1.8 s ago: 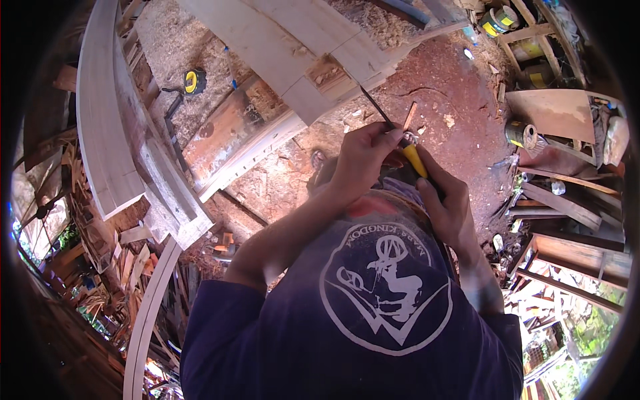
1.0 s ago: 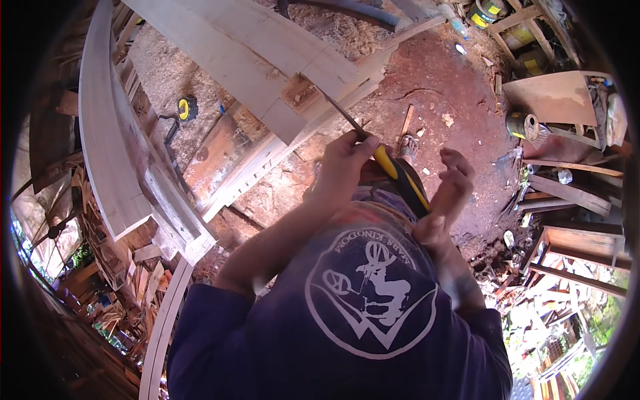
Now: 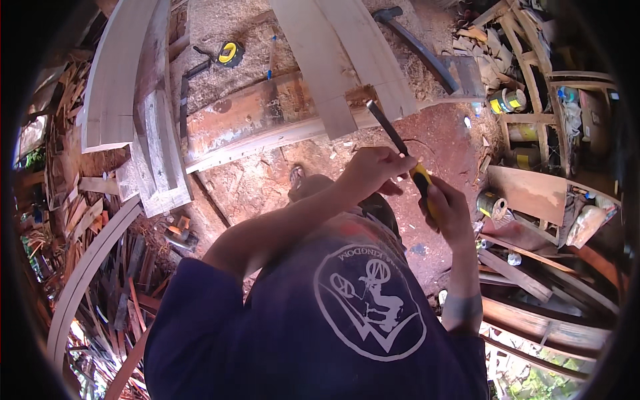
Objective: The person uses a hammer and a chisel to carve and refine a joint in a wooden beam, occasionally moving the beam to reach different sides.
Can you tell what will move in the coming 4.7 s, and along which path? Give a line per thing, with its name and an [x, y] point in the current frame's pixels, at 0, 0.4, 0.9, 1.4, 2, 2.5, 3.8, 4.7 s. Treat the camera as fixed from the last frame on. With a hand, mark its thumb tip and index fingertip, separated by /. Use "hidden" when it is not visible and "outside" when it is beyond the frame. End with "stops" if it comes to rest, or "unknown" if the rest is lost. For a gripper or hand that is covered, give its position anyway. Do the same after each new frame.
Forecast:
chisel with yellow and black handle: [412, 166] [425, 192] [400, 177] [405, 169] [394, 164] [389, 145] [385, 155] [389, 151]
left hand: [407, 156]/[400, 170] [363, 106]/[363, 101] [372, 158]/[372, 160] [401, 155]/[402, 165] [391, 147]/[395, 157] [389, 135]/[395, 151] [385, 142]/[389, 159] [391, 143]/[394, 157]
right hand: [426, 189]/[415, 182] [428, 222]/[428, 203] [403, 211]/[410, 183] [412, 195]/[418, 168] [397, 196]/[404, 167] [395, 186]/[400, 158] [383, 192]/[390, 163] [393, 191]/[398, 164]

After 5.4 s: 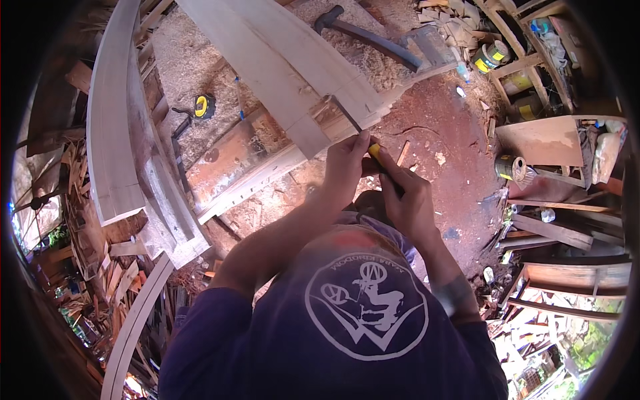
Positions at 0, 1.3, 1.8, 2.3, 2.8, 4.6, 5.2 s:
chisel with yellow and black handle: [371, 146] [378, 167] [381, 168] [382, 168] [384, 163] [373, 157] [374, 151]
left hand: [364, 134]/[375, 144] [364, 174]/[367, 181] [365, 158]/[373, 169] [379, 155]/[389, 169] [379, 148]/[389, 162] [369, 144]/[380, 156] [366, 135]/[377, 143]
right hand: [384, 181]/[380, 152] [400, 189]/[392, 166] [391, 201]/[389, 171] [393, 200]/[391, 170] [395, 191]/[390, 160] [383, 188]/[381, 160] [383, 176]/[379, 150]

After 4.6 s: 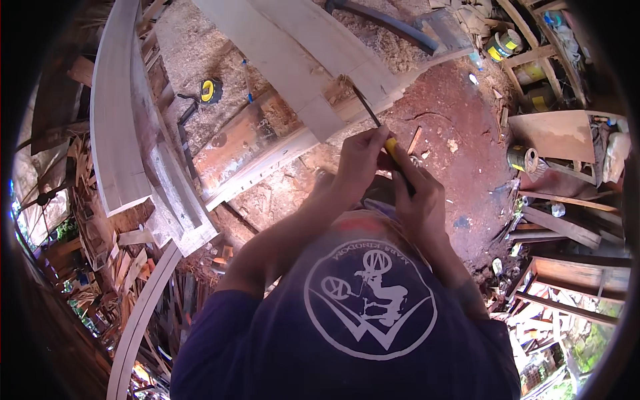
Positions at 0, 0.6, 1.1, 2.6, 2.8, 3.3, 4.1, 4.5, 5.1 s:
chisel with yellow and black handle: [388, 141] [389, 135] [389, 134] [387, 137] [387, 138] [389, 150] [382, 139] [384, 138] [384, 128]
left hand: [384, 128]/[395, 141] [381, 118]/[392, 127] [381, 113]/[394, 127] [382, 118]/[391, 133] [383, 117]/[390, 133] [383, 129]/[397, 141] [379, 123]/[390, 142] [381, 123]/[390, 138] [379, 113]/[388, 125]
right hand: [399, 174]/[396, 145] [399, 161]/[395, 134] [398, 156]/[392, 126] [397, 165]/[395, 140] [396, 165]/[396, 139] [410, 177]/[401, 147] [392, 180]/[394, 151] [395, 170]/[395, 140] [396, 160]/[395, 129]

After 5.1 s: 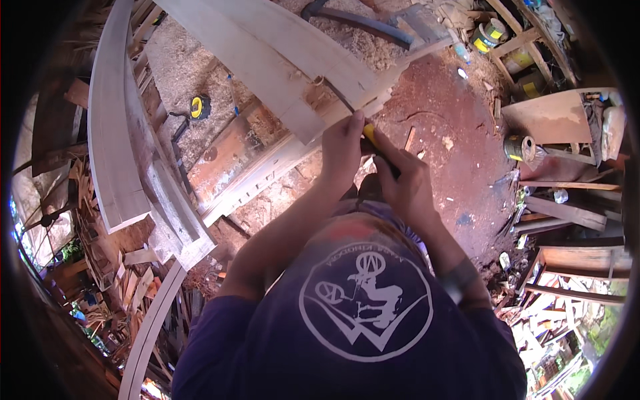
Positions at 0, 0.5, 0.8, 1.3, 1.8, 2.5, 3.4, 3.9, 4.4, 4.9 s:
chisel with yellow and black handle: [366, 127] [368, 124] [372, 134] [368, 127] [362, 128] [367, 129] [371, 129] [377, 131] [381, 133] [366, 126]
left hand: [360, 113]/[372, 124] [360, 113]/[375, 124] [361, 122]/[377, 135] [358, 113]/[373, 124] [354, 113]/[368, 123] [357, 114]/[372, 126] [365, 120]/[377, 127] [368, 117]/[378, 128] [368, 122]/[381, 133] [360, 118]/[371, 123]
right hand: [381, 158]/[375, 127] [388, 156]/[382, 123] [387, 172]/[384, 138] [386, 157]/[380, 128] [376, 163]/[373, 131] [384, 166]/[378, 132] [392, 164]/[385, 135] [399, 153]/[392, 127] [405, 152]/[394, 125] [388, 161]/[380, 130]

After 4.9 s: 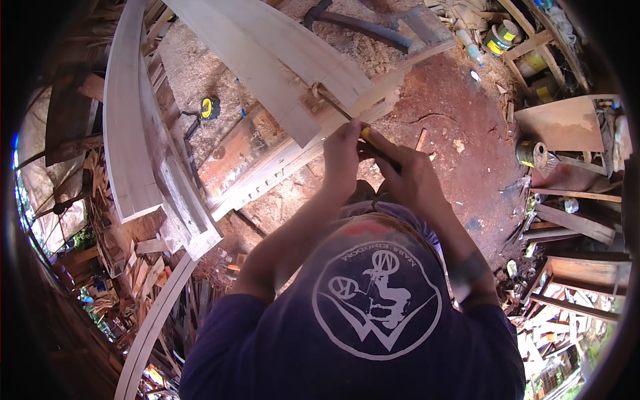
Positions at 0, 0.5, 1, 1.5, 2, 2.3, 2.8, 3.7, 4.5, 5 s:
chisel with yellow and black handle: [363, 130] [375, 152] [456, 180] [422, 156] [369, 161] [371, 170] [377, 179] stops
left hand: [358, 122]/[370, 127] [362, 144]/[376, 151] [338, 94]/[331, 95] [380, 169]/[377, 161] [372, 163]/[368, 153] [361, 156]/[369, 163] [364, 163]/[374, 168] [367, 163]/[375, 167] [364, 163]/[370, 167] [370, 164]/[375, 170]
right hand: [382, 165]/[375, 134] [396, 182]/[388, 153] [465, 200]/[466, 178] [443, 188]/[441, 169] [394, 188]/[385, 158] [395, 197]/[386, 168] [401, 203]/[390, 176] [398, 203]/[391, 178] [429, 210]/[429, 170] [390, 215]/[390, 179]

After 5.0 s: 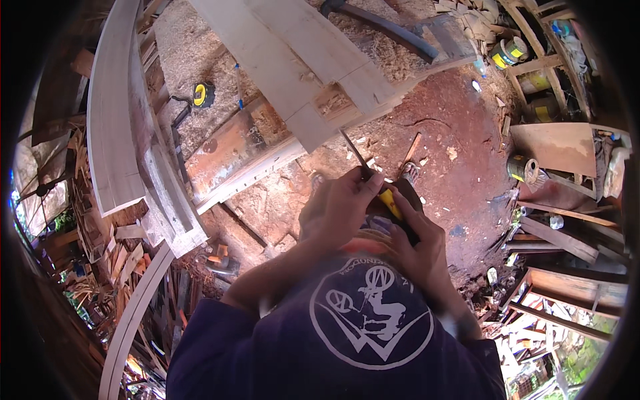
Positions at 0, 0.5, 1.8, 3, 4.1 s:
chisel with yellow and black handle: [382, 192] [380, 184] [363, 160] [372, 168] [354, 163]
left hand: [379, 176]/[382, 182] [374, 169]/[379, 176] [352, 145]/[361, 151] [364, 149]/[370, 156] [341, 145]/[354, 153]
right hand: [395, 231]/[399, 195] [398, 219]/[392, 187] [382, 199]/[373, 164] [384, 204]/[385, 167] [371, 198]/[369, 161]

